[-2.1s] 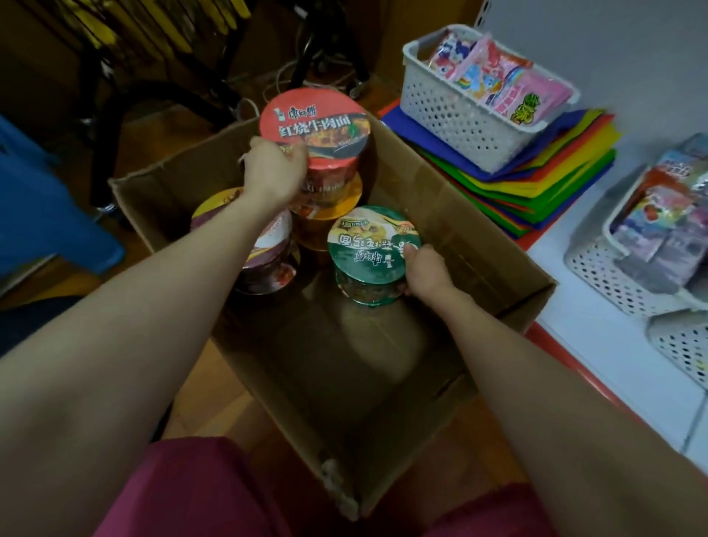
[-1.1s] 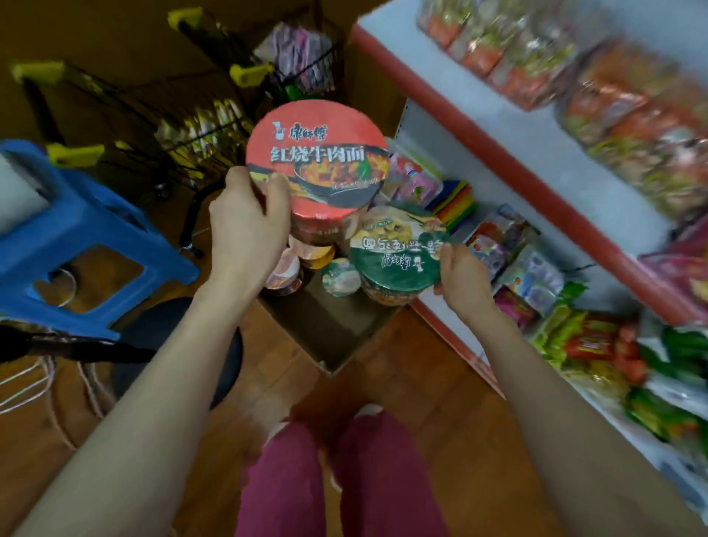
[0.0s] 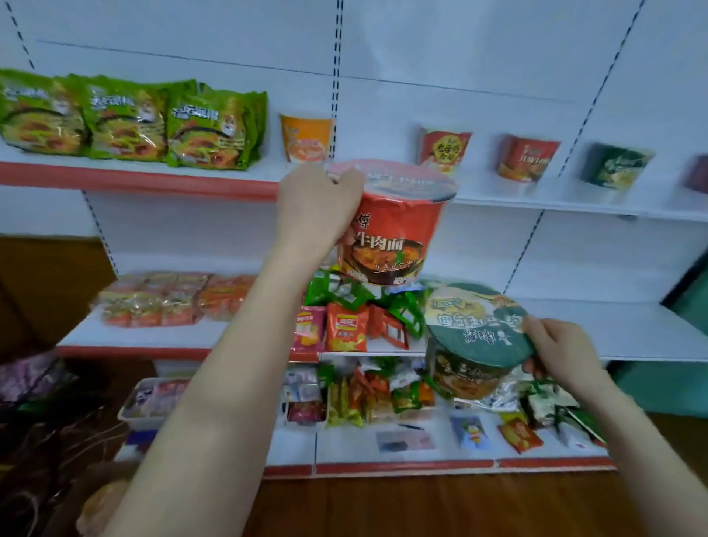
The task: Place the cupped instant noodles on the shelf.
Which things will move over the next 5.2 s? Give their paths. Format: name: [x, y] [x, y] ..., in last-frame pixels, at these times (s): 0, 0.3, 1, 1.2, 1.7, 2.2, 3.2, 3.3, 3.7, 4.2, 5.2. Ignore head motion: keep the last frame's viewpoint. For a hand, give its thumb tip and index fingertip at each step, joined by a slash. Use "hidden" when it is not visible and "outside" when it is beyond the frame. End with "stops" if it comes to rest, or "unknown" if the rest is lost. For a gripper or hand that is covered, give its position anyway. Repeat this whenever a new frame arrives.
red instant noodle cup: [389, 225] [536, 208] [633, 143] [627, 154] [618, 161] [609, 161] [595, 160] [593, 160] [595, 160] [636, 154] hidden
green instant noodle cup: [476, 340] [580, 336] [690, 233] outside [702, 187] [687, 177] [668, 174] [665, 172] [659, 170] [693, 166] hidden
left hand: [349, 170]/[349, 208] [497, 159]/[489, 195] [611, 115]/[602, 133] [607, 128]/[605, 145] [601, 136]/[601, 154] [620, 147]/[585, 149] [600, 146]/[565, 145] [598, 146]/[563, 144] [599, 146]/[565, 139] [639, 176]/[612, 185] [298, 399]/[273, 417]
right hand: [526, 316]/[524, 352] [648, 315]/[644, 349] outside outside outside outside [704, 159]/[702, 168] [700, 156]/[697, 165] [694, 152]/[689, 165] [680, 127]/[666, 137] [275, 303]/[263, 314]

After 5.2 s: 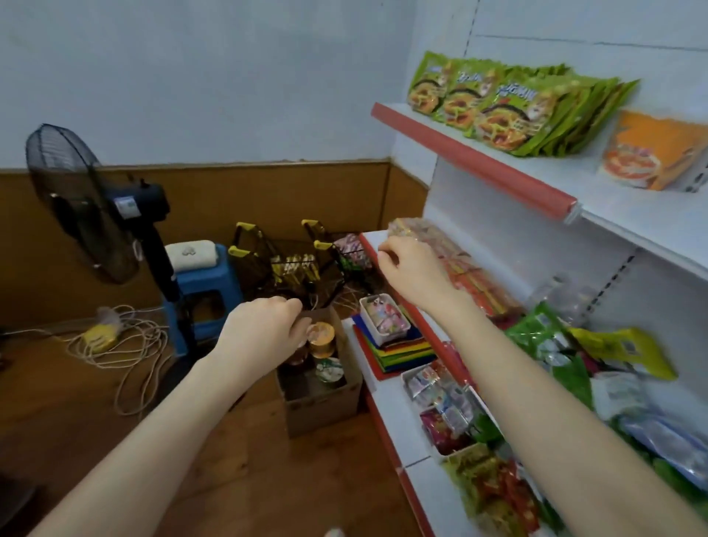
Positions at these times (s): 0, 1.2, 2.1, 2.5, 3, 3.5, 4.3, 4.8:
maroon noodle cup with a figure print: hidden [292, 338] [292, 338] [293, 338] [291, 338] [288, 321] [294, 311] [294, 237]
maroon instant noodle cup: hidden hidden hidden [299, 357] [299, 357] [299, 357] [302, 357] [338, 285]
left hand: [315, 307]/[303, 304] [287, 337]/[282, 339] [300, 348]/[291, 346] [296, 346]/[288, 353] [291, 342]/[288, 346] [282, 323]/[286, 326] [285, 314]/[287, 318] [280, 236]/[282, 241]
right hand: [383, 246]/[375, 251] [328, 335]/[331, 339] [329, 335]/[333, 341] [329, 339]/[328, 346] [331, 340]/[327, 347] [304, 356]/[304, 364] [310, 356]/[306, 368] [345, 284]/[338, 299]

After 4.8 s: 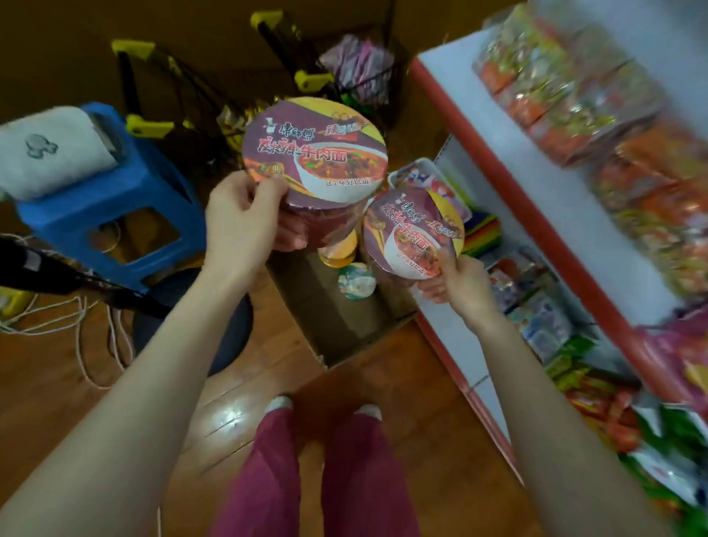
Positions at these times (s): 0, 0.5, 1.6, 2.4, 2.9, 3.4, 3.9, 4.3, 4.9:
maroon instant noodle cup: [412, 235] outside hidden hidden hidden hidden hidden hidden hidden
right hand: [441, 246]/[424, 276] outside unknown

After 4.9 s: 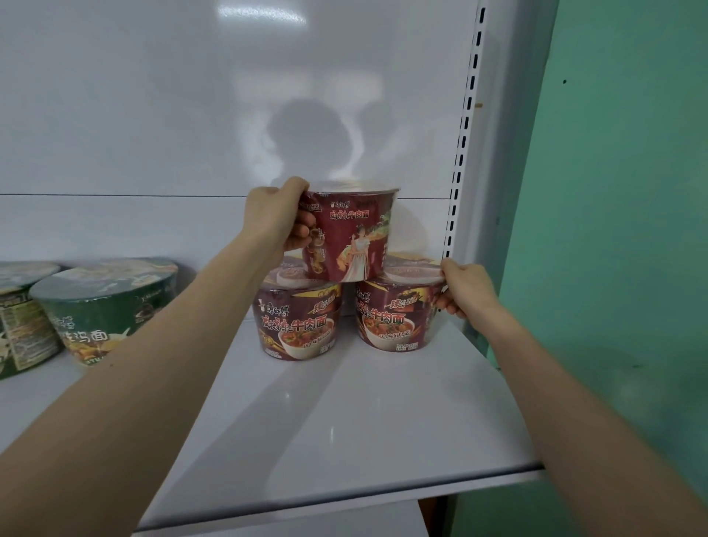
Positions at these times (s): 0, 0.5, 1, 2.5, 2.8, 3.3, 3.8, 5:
left hand: [305, 184]/[307, 203] [353, 267]/[323, 294] outside unknown
right hand: [446, 263]/[437, 289] [469, 268]/[473, 295] [55, 301]/[78, 331] unknown

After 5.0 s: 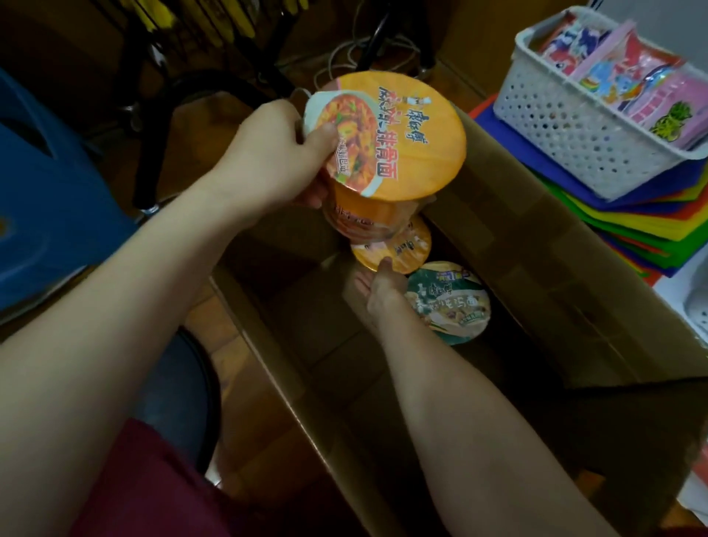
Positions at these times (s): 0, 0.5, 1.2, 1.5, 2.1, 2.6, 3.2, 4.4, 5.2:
orange instant noodle cup: [385, 146] [405, 68] hidden hidden hidden hidden hidden hidden hidden
orange instant noodle cup: [392, 246] [378, 274] hidden hidden hidden hidden hidden hidden hidden
left hand: [336, 113]/[324, 136] [332, 31]/[310, 66] unknown
right hand: [383, 258]/[370, 264] [403, 290]/[392, 303] unknown

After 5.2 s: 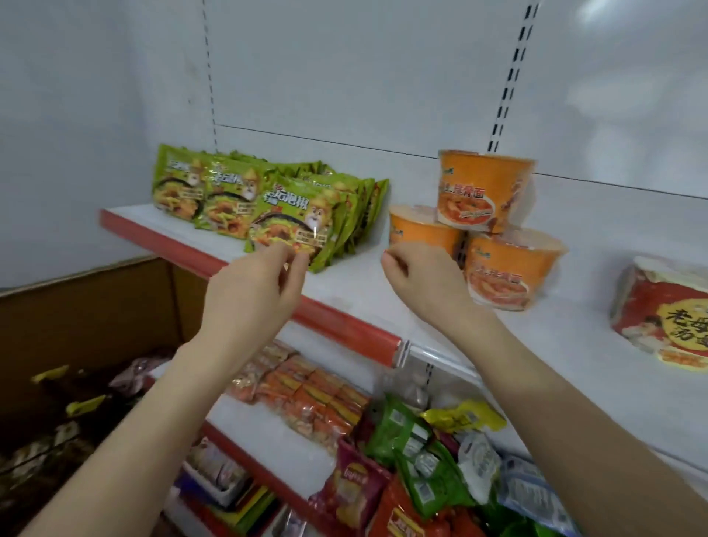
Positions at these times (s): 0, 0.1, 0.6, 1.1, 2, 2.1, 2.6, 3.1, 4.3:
green and yellow noodle cup: outside outside outside outside outside outside outside [104, 516] outside
left hand: [309, 249]/[295, 270] [231, 279]/[218, 299] outside outside outside outside outside outside outside
right hand: [384, 250]/[397, 274] [309, 261]/[323, 284] outside/[0, 452] [94, 484]/[103, 495] outside outside outside [140, 495]/[131, 513] outside

